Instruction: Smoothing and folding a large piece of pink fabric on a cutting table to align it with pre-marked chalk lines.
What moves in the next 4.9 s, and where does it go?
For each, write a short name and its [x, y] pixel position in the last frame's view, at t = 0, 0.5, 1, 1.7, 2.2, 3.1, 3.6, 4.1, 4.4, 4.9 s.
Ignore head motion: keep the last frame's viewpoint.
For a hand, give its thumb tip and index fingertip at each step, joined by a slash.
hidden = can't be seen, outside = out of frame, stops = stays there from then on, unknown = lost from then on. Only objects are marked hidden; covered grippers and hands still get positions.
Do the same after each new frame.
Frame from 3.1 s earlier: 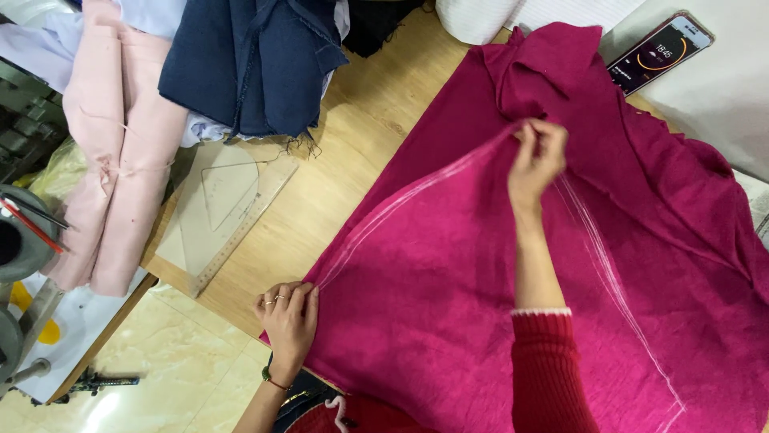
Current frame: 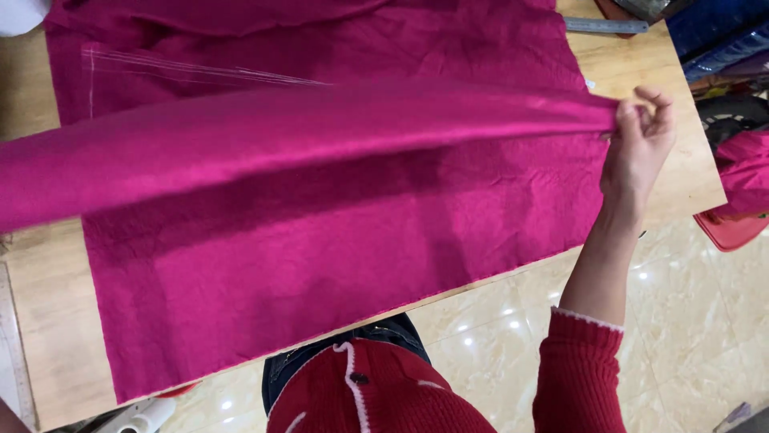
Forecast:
pink fabric panel with chalked edges: [300, 138] [283, 189] [292, 208] [310, 204] [318, 209] [310, 212] [300, 208] [300, 207] [307, 214] [323, 204]
right hand: [620, 104]/[638, 94] [528, 225]/[533, 217] [529, 236]/[530, 229] [527, 243]/[530, 237] [538, 238]/[541, 230] [526, 252]/[527, 244] [520, 257]/[522, 249] [523, 258]/[527, 249] [528, 258]/[533, 251] [519, 243]/[527, 236]

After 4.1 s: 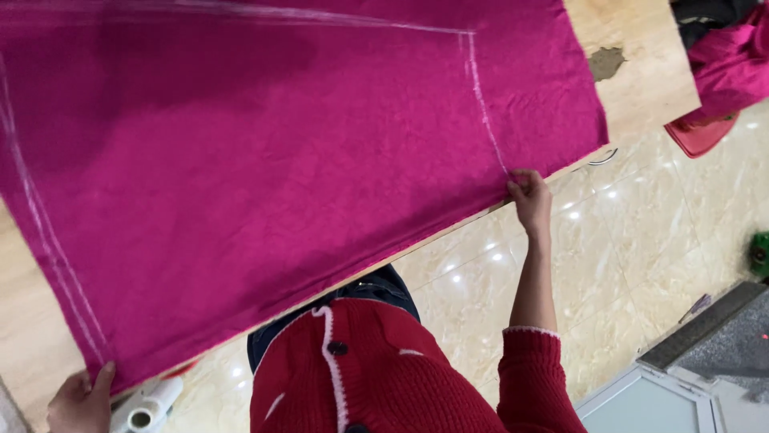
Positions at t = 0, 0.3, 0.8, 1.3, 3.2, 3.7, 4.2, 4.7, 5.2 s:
pink fabric panel with chalked edges: [270, 162] [280, 169] [294, 156] [280, 154] [287, 172] [274, 159] stops
large pink fabric sheet: [523, 60] [523, 60] [523, 60] [523, 60] [523, 60] [523, 60] [523, 60] [523, 60] outside
left hand: [110, 360]/[92, 399] [106, 370]/[100, 382] [79, 390]/[72, 390] [225, 304]/[203, 286] unknown
right hand: [510, 182]/[513, 172] [516, 180]/[520, 173] [506, 167]/[513, 157] [451, 167]/[462, 153] [461, 50]/[454, 39] [364, 133]/[355, 125] [427, 135]/[423, 124] [537, 18]/[536, 6] outside

